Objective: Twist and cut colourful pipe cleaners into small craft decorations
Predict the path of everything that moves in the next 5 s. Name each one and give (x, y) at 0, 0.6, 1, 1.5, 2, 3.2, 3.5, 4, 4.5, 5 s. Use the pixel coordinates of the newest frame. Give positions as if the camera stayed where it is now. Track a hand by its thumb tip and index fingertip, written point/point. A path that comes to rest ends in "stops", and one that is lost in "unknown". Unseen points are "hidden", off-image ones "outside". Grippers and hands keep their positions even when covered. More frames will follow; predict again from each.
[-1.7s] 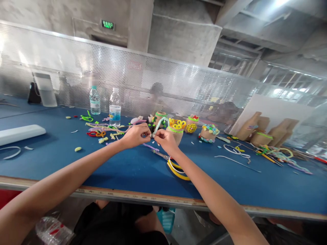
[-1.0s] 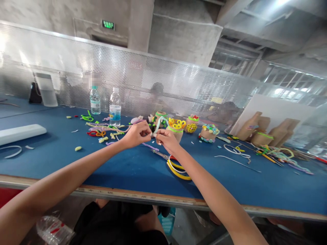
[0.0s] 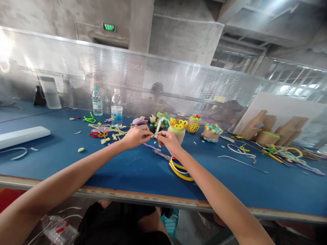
pale mint-blue pipe cleaner: (158, 126) (155, 127) (155, 126) (153, 129) (155, 128) (152, 130) (153, 129) (154, 133) stops
left hand: (151, 136)/(153, 137) (151, 137)/(152, 139) (151, 136)/(152, 137) (145, 129)/(147, 129) (152, 136)/(155, 136) (150, 134)/(151, 136) (151, 133)/(152, 135) (152, 132)/(150, 136) (150, 131)/(146, 135) (149, 129)/(146, 133)

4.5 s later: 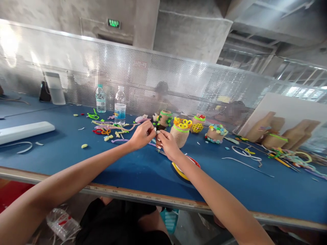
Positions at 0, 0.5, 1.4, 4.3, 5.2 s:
pale mint-blue pipe cleaner: (157, 132) (157, 132) (156, 137) (130, 158) (126, 165)
left hand: (154, 130)/(150, 134) (153, 127)/(150, 132) (156, 134)/(152, 137) (130, 185)/(122, 183) (126, 191)/(114, 190)

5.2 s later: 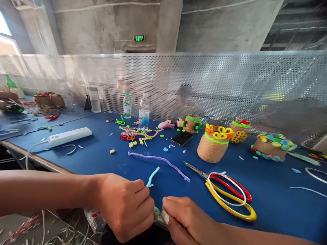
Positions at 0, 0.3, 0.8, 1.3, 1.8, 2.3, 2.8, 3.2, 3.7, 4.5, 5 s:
pale mint-blue pipe cleaner: (151, 182) (156, 187) (159, 195) (169, 185) (175, 174) (175, 172) (178, 195) (174, 193) (158, 192) (176, 188) (208, 186)
left hand: (151, 217)/(138, 213) (152, 215)/(139, 213) (156, 226)/(139, 222) (161, 200)/(162, 185) (179, 198)/(181, 189) (180, 197)/(169, 198) (173, 213)/(165, 227) (164, 198)/(161, 215) (144, 180)/(139, 195) (126, 161)/(119, 172) (169, 182)/(163, 176)
right hand: (165, 214)/(177, 227) (159, 205)/(174, 224) (162, 203)/(183, 238) (178, 180)/(186, 205) (179, 179)/(184, 204) (180, 188)/(183, 210) (175, 212)/outside (180, 207)/(183, 231) (186, 205)/(182, 212) (226, 188)/(242, 212) (245, 188)/(260, 215)

